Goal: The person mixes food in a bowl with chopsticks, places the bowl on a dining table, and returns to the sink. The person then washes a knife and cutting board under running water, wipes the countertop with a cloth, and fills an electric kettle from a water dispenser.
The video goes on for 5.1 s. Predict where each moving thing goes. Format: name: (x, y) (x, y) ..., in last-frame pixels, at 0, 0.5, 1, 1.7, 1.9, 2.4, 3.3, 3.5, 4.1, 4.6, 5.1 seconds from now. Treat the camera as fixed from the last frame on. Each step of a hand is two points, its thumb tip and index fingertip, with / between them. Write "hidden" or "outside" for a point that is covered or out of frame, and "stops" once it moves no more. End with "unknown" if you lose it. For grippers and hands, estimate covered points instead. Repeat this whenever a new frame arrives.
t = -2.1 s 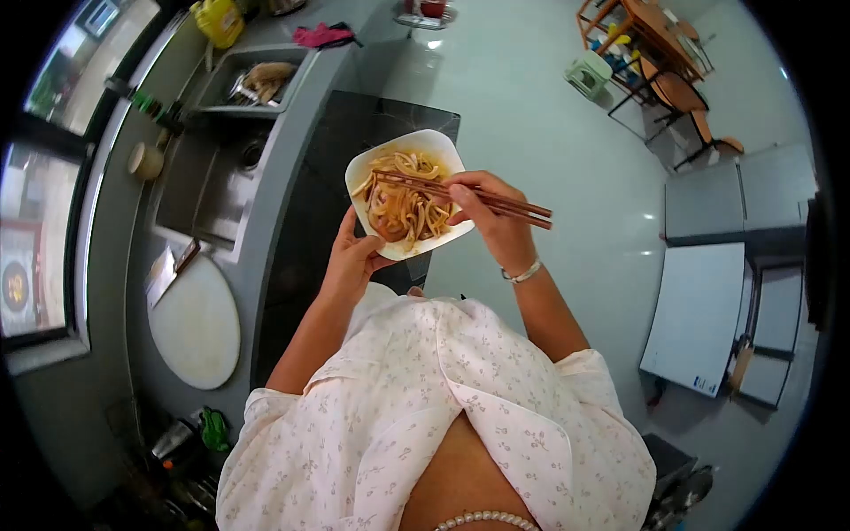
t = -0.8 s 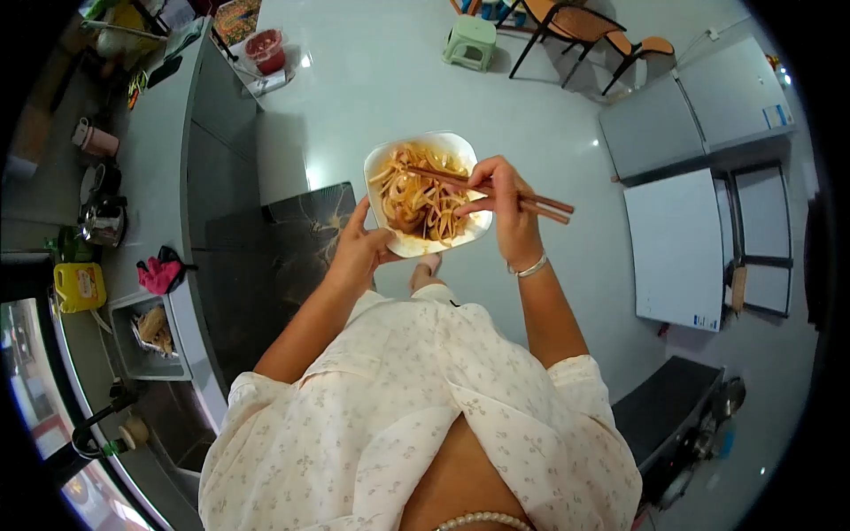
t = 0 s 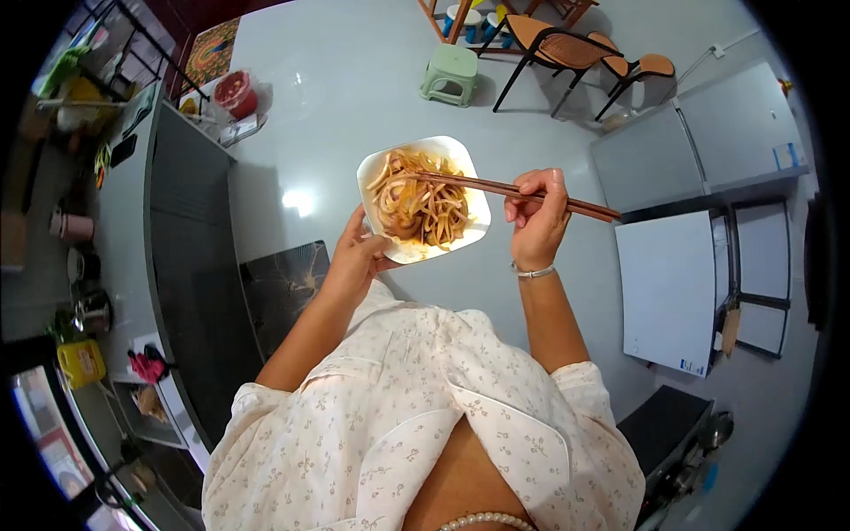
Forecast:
white bowl of food: (422, 199) (391, 95) (381, 46) outside outside outside outside outside outside outside outside
brown wooden chopsticks: (515, 192) (527, 130) (519, 42) outside outside outside outside outside outside outside outside
left hand: (389, 237)/(373, 198) (345, 118)/(342, 97) (343, 53)/(342, 46) outside outside outside outside outside outside outside outside
right hand: (563, 169)/(530, 186) outside/(575, 4) outside outside outside outside outside outside outside stops

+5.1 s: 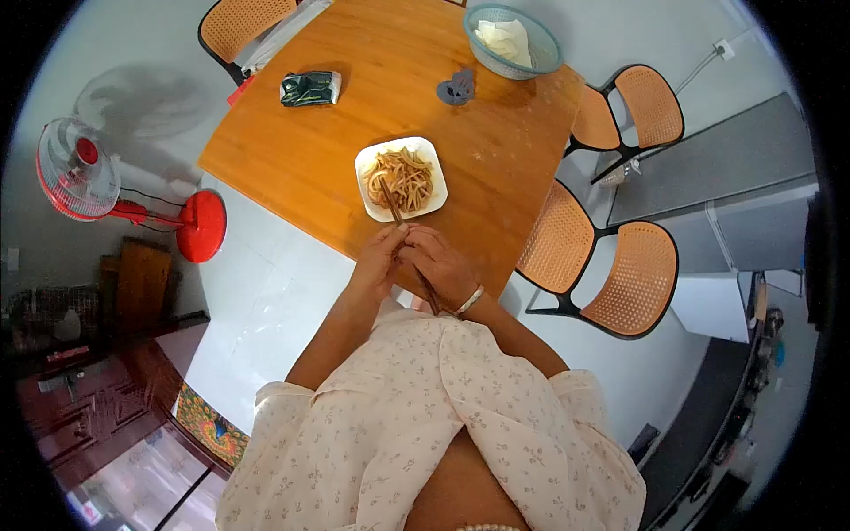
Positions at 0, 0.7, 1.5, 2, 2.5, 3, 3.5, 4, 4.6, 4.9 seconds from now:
brown wooden chopsticks: (409, 246) (430, 197) (417, 188) (417, 188) hidden hidden hidden hidden hidden hidden
left hand: (404, 224)/(417, 230) (400, 240)/(396, 230) (329, 326)/(326, 321) (372, 301)/(376, 293) (432, 449)/(441, 444) (432, 529)/(437, 526) outside outside outside outside
right hand: (410, 263)/(405, 245) (443, 232)/(435, 234) (473, 240)/(470, 240) (451, 371)/(454, 362) (434, 501)/(438, 497) outside outside outside outside outside

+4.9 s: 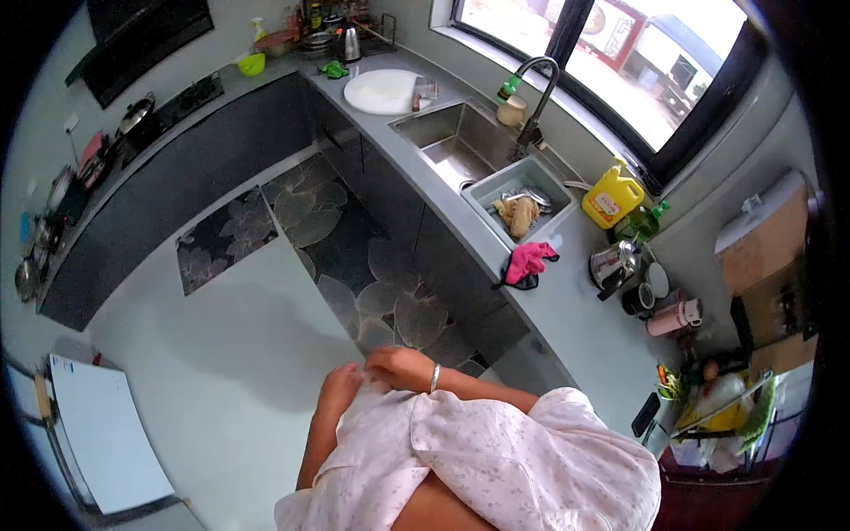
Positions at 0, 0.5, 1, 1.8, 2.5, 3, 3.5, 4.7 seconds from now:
cleaver with wooden handle: (422, 93) (422, 93) (422, 93) (425, 91) (460, 106) (474, 108) (478, 116) (484, 106)
dark faucet lever: (537, 138) (537, 138) (537, 138) (537, 138) (537, 138) (539, 142) (535, 121) (535, 121)
left hand: (363, 378)/(357, 368) (370, 258)/(370, 251) (404, 152)/(403, 148) (421, 110)/(413, 103) (434, 110)/(433, 113) (449, 115)/(446, 117) (454, 122)/(452, 123) (452, 115)/(451, 116)
right hand: (376, 374)/(371, 369) (381, 258)/(377, 255) (422, 174)/(419, 171) (425, 135)/(426, 136) (524, 125)/(536, 130) (540, 140)/(545, 142) (494, 126)/(504, 120) (457, 103)/(465, 96)

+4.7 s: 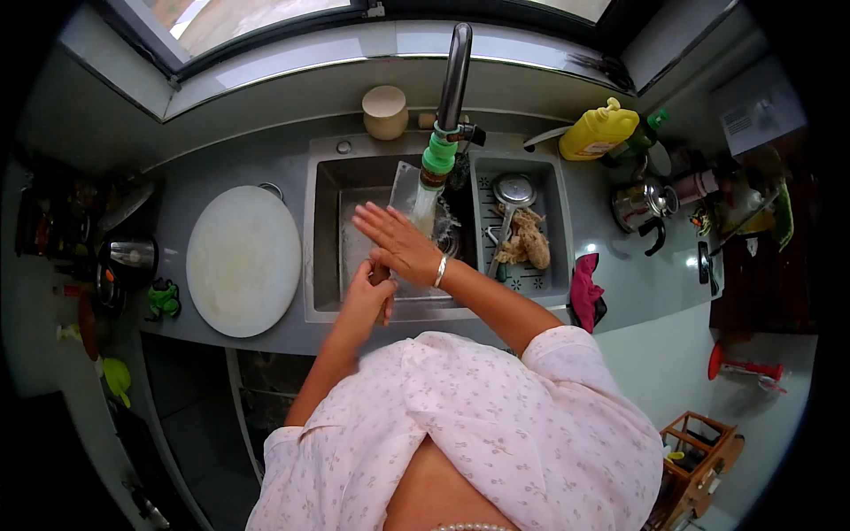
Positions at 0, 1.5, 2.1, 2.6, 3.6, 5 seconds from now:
cleaver with wooden handle: (405, 206) (414, 208) (382, 241) (355, 237) (250, 256) (107, 218)
left hand: (393, 280)/(384, 272) (400, 276)/(389, 268) (392, 301)/(385, 303) (392, 294)/(387, 296) (244, 313)/(240, 302) (187, 308)/(182, 299)
right hand: (373, 253)/(359, 217) (402, 264)/(390, 242) (474, 145)/(486, 126) (442, 215)/(437, 207) (317, 282)/(326, 261) (132, 202)/(137, 198)

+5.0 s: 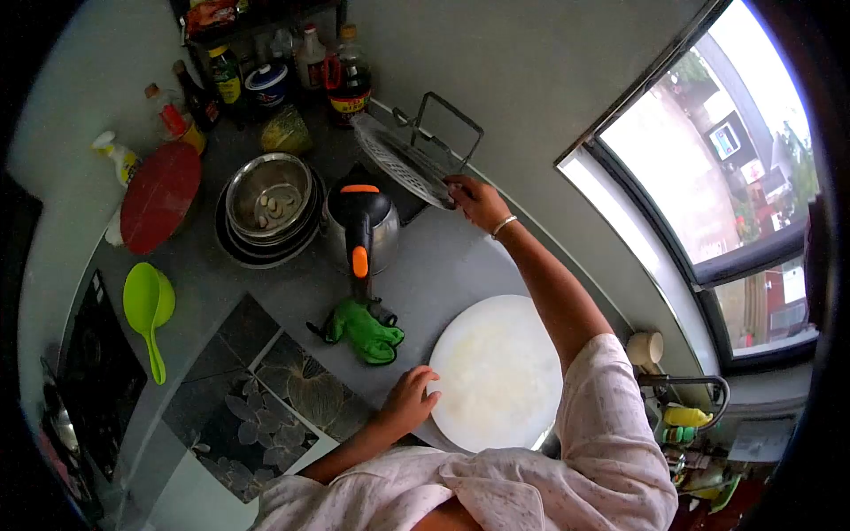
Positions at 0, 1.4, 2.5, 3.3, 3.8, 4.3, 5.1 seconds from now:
cleaver with wooden handle: (422, 170) (484, 216) stops
round white cutting board: (502, 372) (502, 376) (515, 432) (598, 462) (603, 450) (608, 444) (607, 441)
dark faucet lever: (662, 393) (662, 393) (662, 393) (662, 393) (662, 397) (661, 400) (673, 408)
left hand: (438, 395)/(435, 379) (445, 440)/(436, 430) (489, 427)/(488, 413) (592, 502)/(592, 484) (615, 472)/(615, 454) (630, 472)/(631, 459) (629, 467)/(627, 453)
right hand: (452, 190)/(450, 184) (576, 338)/(573, 331) (579, 473)/(562, 468) (594, 507)/(590, 491) (627, 494)/(609, 499) (662, 394)/(666, 388) (650, 436)/(643, 427)

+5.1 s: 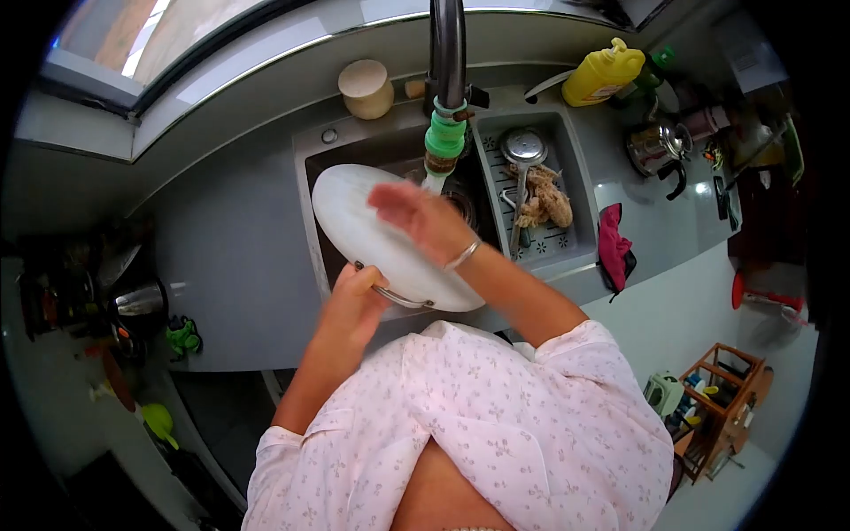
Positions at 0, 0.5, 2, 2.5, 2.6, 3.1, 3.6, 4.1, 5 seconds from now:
round white cutting board: (396, 239) (390, 251) (377, 241) (371, 252) (380, 251) (353, 267) (299, 293) (183, 346) (153, 356)
dark faucet lever: (477, 97) (477, 97) (477, 97) (477, 97) (477, 97) (477, 97) (471, 126) (248, 278) hidden
left hand: (380, 278)/(382, 252) (356, 298)/(361, 268) (343, 291)/(342, 266) (335, 305)/(333, 279) (341, 305)/(339, 278) (313, 329)/(310, 294) (263, 344)/(264, 304) (171, 368)/(180, 317) (137, 357)/(139, 324)
right hand: (407, 192)/(383, 191) (444, 201)/(446, 201) (398, 250)/(387, 229) (368, 190)/(349, 190) (327, 222)/(314, 202) (484, 136)/(500, 114) (457, 151)/(468, 116) (244, 345)/(193, 302) (161, 327)/(136, 307)

